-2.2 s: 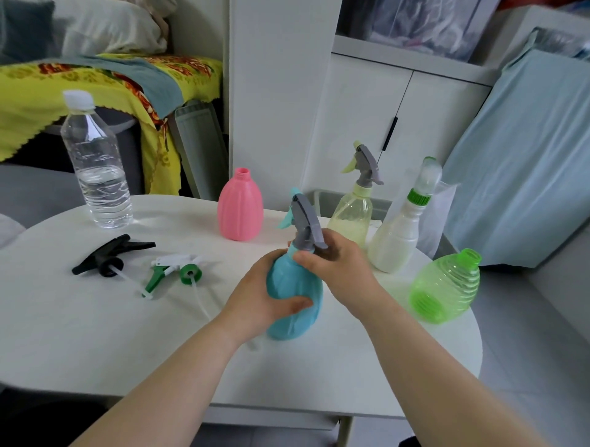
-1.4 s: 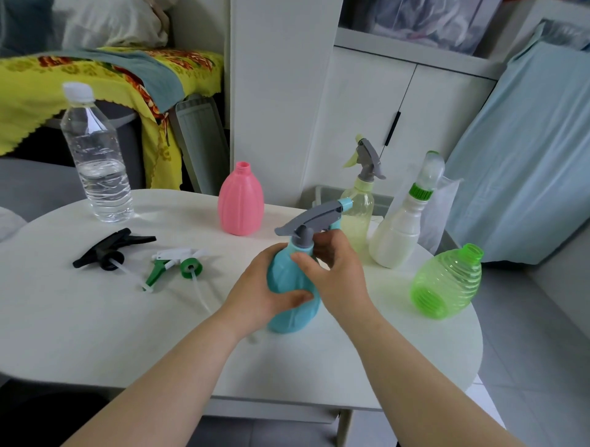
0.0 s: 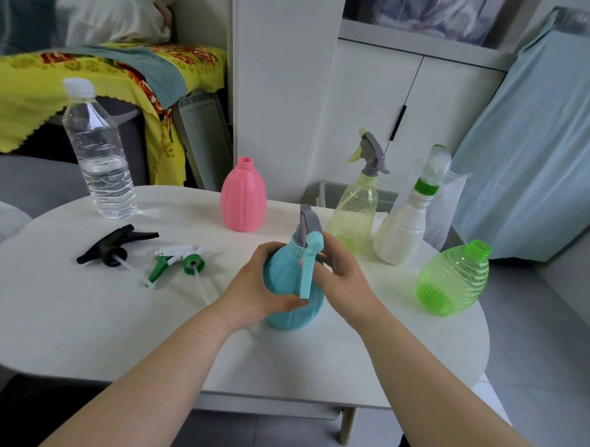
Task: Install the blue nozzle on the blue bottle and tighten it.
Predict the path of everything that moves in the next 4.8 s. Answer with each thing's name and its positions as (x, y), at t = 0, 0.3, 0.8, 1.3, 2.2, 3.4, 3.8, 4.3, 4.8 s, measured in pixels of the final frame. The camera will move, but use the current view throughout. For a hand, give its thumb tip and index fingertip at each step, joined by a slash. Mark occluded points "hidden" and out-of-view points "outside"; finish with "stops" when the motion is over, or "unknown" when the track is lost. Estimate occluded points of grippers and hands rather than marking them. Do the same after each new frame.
blue bottle: (292, 289) (294, 288) (293, 288) (293, 287) (292, 287) (312, 241) (295, 215) stops
blue and grey spray nozzle: (310, 236) (294, 220) (301, 214) (308, 213) (317, 218) (343, 177) (311, 155) stops
left hand: (307, 299)/(290, 246) (310, 301)/(296, 249) (304, 300)/(290, 252) (305, 298)/(287, 245) (308, 308)/(287, 252) (241, 295)/(241, 280) (206, 310)/(214, 303) (195, 306)/(216, 291) (194, 303)/(214, 296)
right hand: (296, 257)/(292, 228) (292, 248)/(310, 238) (288, 248)/(304, 226) (289, 249)/(297, 226) (276, 239)/(282, 241) (311, 199)/(319, 190) (288, 177)/(296, 167) (290, 182)/(303, 168) (311, 181)/(327, 165)

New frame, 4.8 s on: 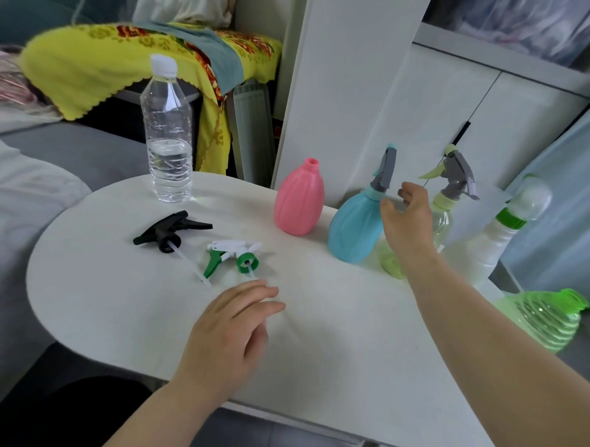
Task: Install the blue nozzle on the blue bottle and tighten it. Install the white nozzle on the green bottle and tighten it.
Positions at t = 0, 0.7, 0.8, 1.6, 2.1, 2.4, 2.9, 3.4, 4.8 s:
green ribbed bottle: (544, 319) (544, 319) (544, 319) (544, 319) (544, 319) (544, 319) (551, 335) (505, 317) (364, 315)
white and green spray nozzle: (232, 252) (232, 252) (229, 250) (320, 238) outside outside outside outside (407, 237)
left hand: (261, 313)/(278, 307) (174, 285)/(168, 258) (176, 284)/(168, 256) (207, 297)/(221, 279) (404, 307)/(418, 305) (526, 308)/(529, 284) (582, 320)/(586, 302) (515, 293)/(536, 279) (378, 345)/(365, 282)
right hand: (385, 196)/(402, 180) (249, 246)/(267, 237) (236, 250)/(260, 242) (317, 250)/(315, 246) outside outside outside outside (385, 270)/(391, 249)

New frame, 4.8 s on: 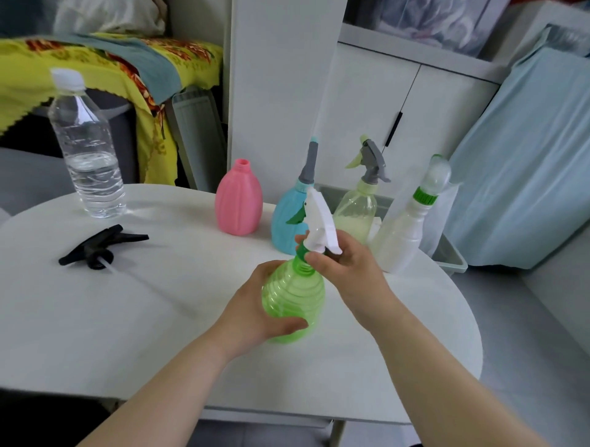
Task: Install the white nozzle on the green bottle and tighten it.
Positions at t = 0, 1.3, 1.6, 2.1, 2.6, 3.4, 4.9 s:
white and green spray nozzle: (316, 222) (318, 233) (319, 232) (319, 232) (319, 232) (321, 236) (320, 229)
left hand: (307, 326)/(292, 269) (307, 325)/(292, 274) (306, 323)/(290, 273) (304, 323)/(289, 272) (306, 323)/(291, 273) (306, 326)/(292, 269) (316, 314)/(287, 265)
right hand: (301, 255)/(302, 235) (297, 264)/(302, 248) (290, 263)/(316, 251) (298, 265)/(305, 249) (306, 266)/(298, 239) (308, 268)/(303, 249) (303, 256)/(306, 240)

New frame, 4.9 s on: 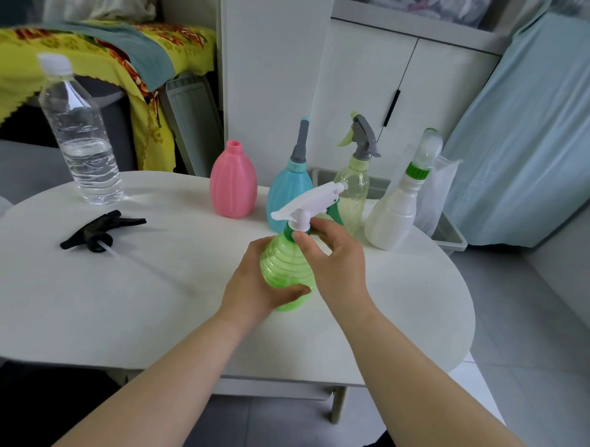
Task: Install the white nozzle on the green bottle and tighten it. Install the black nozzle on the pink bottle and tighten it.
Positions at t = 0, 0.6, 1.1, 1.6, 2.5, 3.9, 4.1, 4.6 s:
green ribbed bottle: (288, 268) (296, 278) (289, 272) (379, 259) (424, 271) (441, 276) stops
white and green spray nozzle: (309, 204) (314, 206) (311, 205) (423, 193) (471, 212) hidden hidden (466, 206)
black spray nozzle: (99, 230) (99, 230) (99, 230) (99, 230) (99, 230) (64, 225) (69, 222) (109, 192)
left hand: (309, 288)/(279, 241) (311, 304)/(289, 243) (317, 301)/(292, 256) (310, 300)/(302, 267) (312, 301)/(307, 273) (79, 271)/(76, 249) (78, 269)/(77, 248) (81, 275)/(82, 253)
right hand: (293, 230)/(296, 215) (274, 240)/(277, 243) (279, 222)/(294, 231) (388, 220)/(396, 215) (441, 239)/(463, 225) (74, 236)/(105, 233) (80, 240)/(105, 231) (130, 219)/(133, 214)

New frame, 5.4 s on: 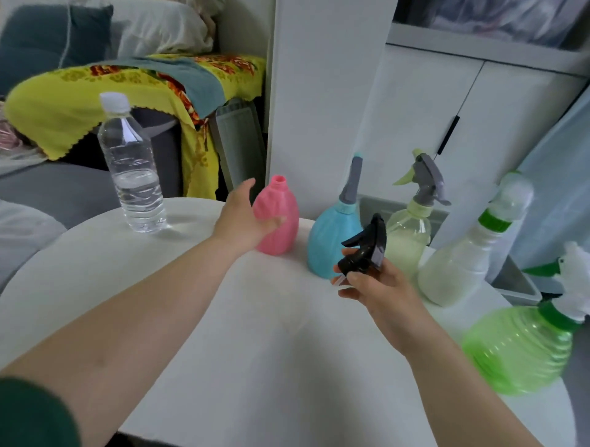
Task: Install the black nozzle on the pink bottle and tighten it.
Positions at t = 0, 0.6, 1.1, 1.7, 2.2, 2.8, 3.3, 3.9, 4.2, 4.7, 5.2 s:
pink bottle: (276, 218) (271, 237) (256, 311) (255, 314) (254, 315) (252, 314) (253, 312) (255, 314) stops
black spray nozzle: (368, 247) (389, 246) (408, 169) (256, 226) (258, 238) (265, 237) (277, 248) (254, 250) (249, 233) (268, 232) (272, 235)
left hand: (284, 216)/(252, 177) (286, 242)/(252, 201) (267, 332)/(244, 268) (266, 332)/(242, 268) (265, 334)/(244, 270) (266, 333)/(245, 272) (267, 333)/(250, 271) (266, 332)/(256, 262) (270, 334)/(255, 268) (268, 331)/(253, 268) (271, 330)/(252, 262)
right hand: (340, 275)/(339, 254) (375, 278)/(361, 254) (372, 189)/(368, 178) (251, 269)/(245, 239) (230, 271)/(252, 248) (250, 267)/(261, 261) (242, 266)/(254, 246) (248, 273)/(252, 245) (242, 267)/(268, 249) (246, 262)/(275, 250) (242, 263)/(261, 250)

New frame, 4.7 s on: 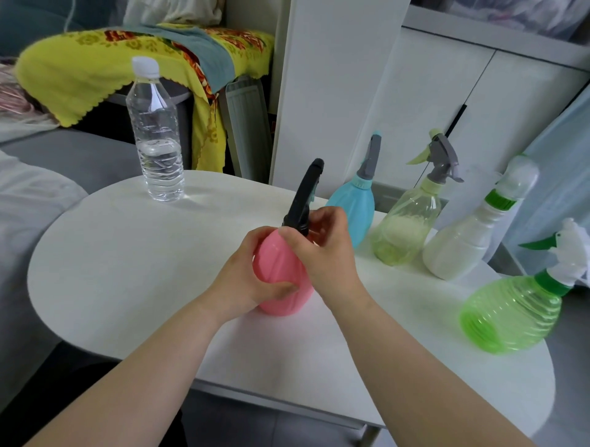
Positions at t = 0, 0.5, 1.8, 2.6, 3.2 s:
pink bottle: (282, 272) (283, 273) (281, 265) (284, 200) (286, 199)
black spray nozzle: (304, 195) (308, 198) (304, 195) (301, 140) (301, 141)
left hand: (296, 287)/(282, 232) (298, 287)/(279, 228) (301, 298)/(266, 230) (277, 278)/(274, 249) (279, 278)/(274, 250)
right hand: (277, 225)/(306, 214) (273, 225)/(293, 214) (274, 229)/(288, 214) (287, 163)/(293, 157) (303, 177)/(315, 165)

